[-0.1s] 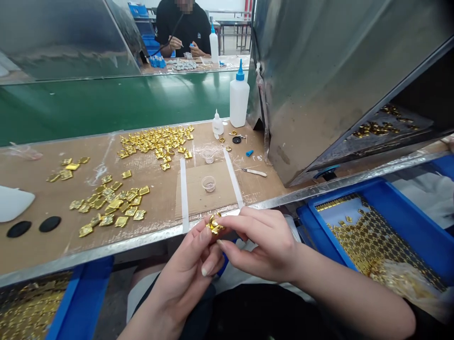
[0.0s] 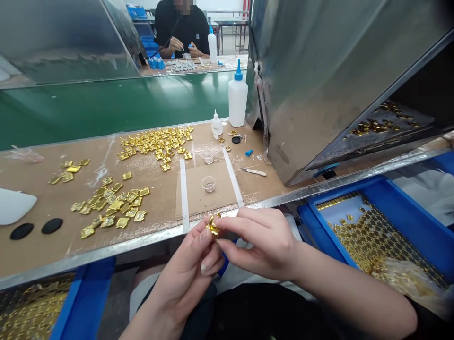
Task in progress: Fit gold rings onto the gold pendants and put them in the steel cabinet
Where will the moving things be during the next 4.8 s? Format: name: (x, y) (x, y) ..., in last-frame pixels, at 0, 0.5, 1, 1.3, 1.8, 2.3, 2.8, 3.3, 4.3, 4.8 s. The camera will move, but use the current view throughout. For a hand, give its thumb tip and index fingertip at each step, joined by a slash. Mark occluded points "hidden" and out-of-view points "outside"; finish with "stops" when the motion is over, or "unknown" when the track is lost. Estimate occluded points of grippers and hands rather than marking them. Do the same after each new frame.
gold ring: (214, 221) (222, 233) (225, 233) (221, 223) (175, 182) (153, 160) hidden hidden hidden hidden
square gold pendant: (214, 230) (218, 242) (221, 242) (220, 232) (173, 186) (153, 162) stops
square gold pendant: hidden hidden hidden hidden hidden hidden hidden (161, 167) (207, 146) (191, 140)
left hand: (213, 228)/(220, 241) (217, 240)/(223, 247) (221, 241)/(225, 251) (217, 230)/(224, 238) (180, 191)/(171, 182) (159, 164)/(153, 161) (148, 192)/(142, 191) (164, 171)/(163, 172) (206, 161)/(208, 140) (200, 150)/(194, 137)
right hand: (227, 242)/(212, 227) (230, 247)/(227, 249) (231, 243)/(232, 249) (234, 244)/(225, 227) (266, 236)/(255, 228) (290, 238)/(280, 229) (261, 192)/(253, 187) (215, 137)/(220, 147) (214, 153)/(221, 159) (219, 144)/(227, 150)

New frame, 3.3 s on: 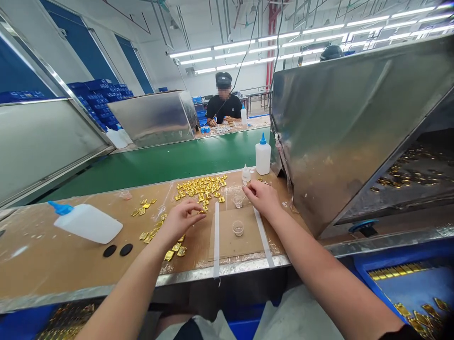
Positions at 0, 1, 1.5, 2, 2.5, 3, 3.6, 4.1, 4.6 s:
square gold pendant: (204, 211) (238, 193) (226, 189) (223, 206) stops
left hand: (206, 214)/(204, 214) (236, 206)/(239, 189) (232, 198)/(228, 187) (226, 204)/(223, 201) (233, 210)/(229, 203) (235, 211)/(231, 204) (235, 210)/(231, 203) (234, 211)/(231, 203) (233, 209)/(227, 204)
right hand: (244, 187)/(248, 194) (243, 200)/(249, 205) (247, 192)/(254, 198) (248, 191)/(255, 196) (247, 191)/(255, 197) (240, 198)/(248, 204) stops

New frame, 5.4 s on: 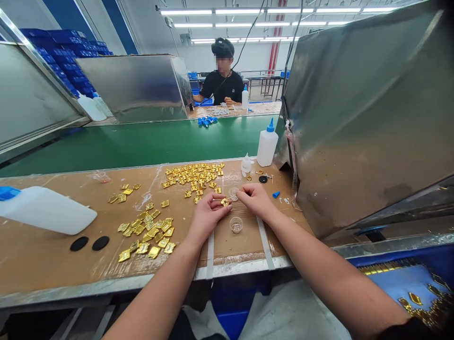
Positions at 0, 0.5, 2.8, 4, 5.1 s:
square gold pendant: (225, 202) (224, 201) hidden (224, 185) (224, 186)
gold ring: hidden hidden hidden (327, 247) (245, 186)
right hand: (238, 193)/(247, 200) (239, 195)/(248, 201) (413, 202)/(404, 210) (315, 231)/(303, 237) (244, 192)/(241, 190)

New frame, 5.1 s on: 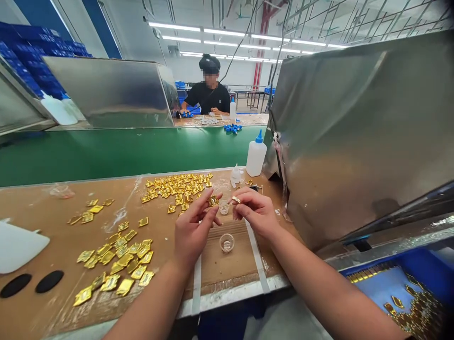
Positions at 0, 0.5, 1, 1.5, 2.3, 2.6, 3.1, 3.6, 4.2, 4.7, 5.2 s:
square gold pendant: (213, 200) (214, 199) (215, 199) (215, 201) (220, 204) (221, 207) (226, 210) (228, 214) (233, 308) (234, 328) (231, 337)
gold ring: (236, 200) (231, 195) (231, 195) (235, 193) (225, 202) (223, 205) (234, 200) (234, 207) (239, 297) (233, 326) (230, 337)
left hand: (218, 209)/(213, 189) (218, 208)/(215, 192) (219, 208)/(216, 190) (222, 207)/(218, 194) (223, 211)/(222, 197) (225, 213)/(224, 200) (231, 216)/(229, 204) (234, 218)/(231, 209) (240, 324)/(237, 293) outside/(241, 308) outside/(241, 321)
right hand: (236, 207)/(232, 205) (232, 200)/(226, 201) (233, 198)/(229, 201) (238, 191)/(236, 199) (229, 200)/(229, 208) (225, 202)/(229, 211) (233, 197)/(236, 204) (232, 200)/(236, 208) (239, 282)/(246, 306) (235, 316)/outside (228, 327)/outside

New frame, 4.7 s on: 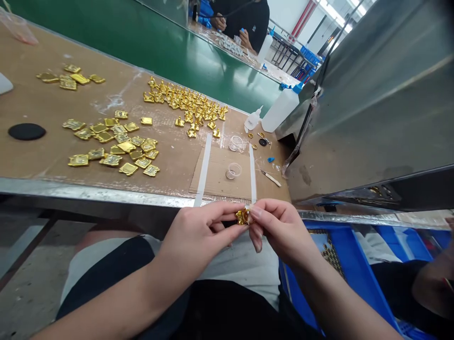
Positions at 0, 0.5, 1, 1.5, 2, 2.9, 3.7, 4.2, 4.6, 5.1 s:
square gold pendant: (242, 218) (239, 221) (243, 224) (257, 236) (255, 230) (255, 219) (266, 214) (270, 229) (275, 238) (201, 146)
gold ring: (246, 214) (242, 220) (249, 222) (259, 228) (261, 221) (258, 213) (268, 206) (277, 231) (283, 236) (203, 144)
left hand: (247, 224)/(249, 209) (247, 228)/(249, 215) (255, 236)/(258, 220) (268, 247)/(266, 228) (267, 238)/(264, 220) (269, 224)/(268, 219) (270, 217)/(274, 218) (256, 234)/(286, 218) (261, 240)/(305, 229) (207, 152)/(200, 150)
right hand: (252, 208)/(256, 229) (245, 212)/(251, 232) (258, 214)/(246, 228) (259, 243)/(252, 231) (263, 232)/(258, 228) (259, 226)/(261, 228) (277, 232)/(296, 214) (284, 234)/(271, 227) (281, 237)/(271, 237) (268, 160)/(260, 168)

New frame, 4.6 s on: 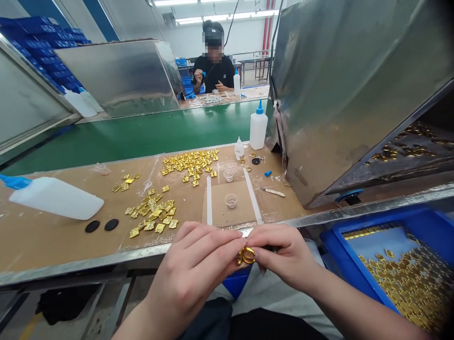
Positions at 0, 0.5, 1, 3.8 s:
square gold pendant: (240, 258) (200, 193) hidden hidden
gold ring: (248, 255) (201, 191) hidden hidden
left hand: (233, 262)/(255, 245) (204, 196)/(201, 195) (191, 189)/(188, 188) unknown
right hand: (247, 255)/(242, 258) (246, 185)/(245, 192) (239, 168)/(237, 168) unknown

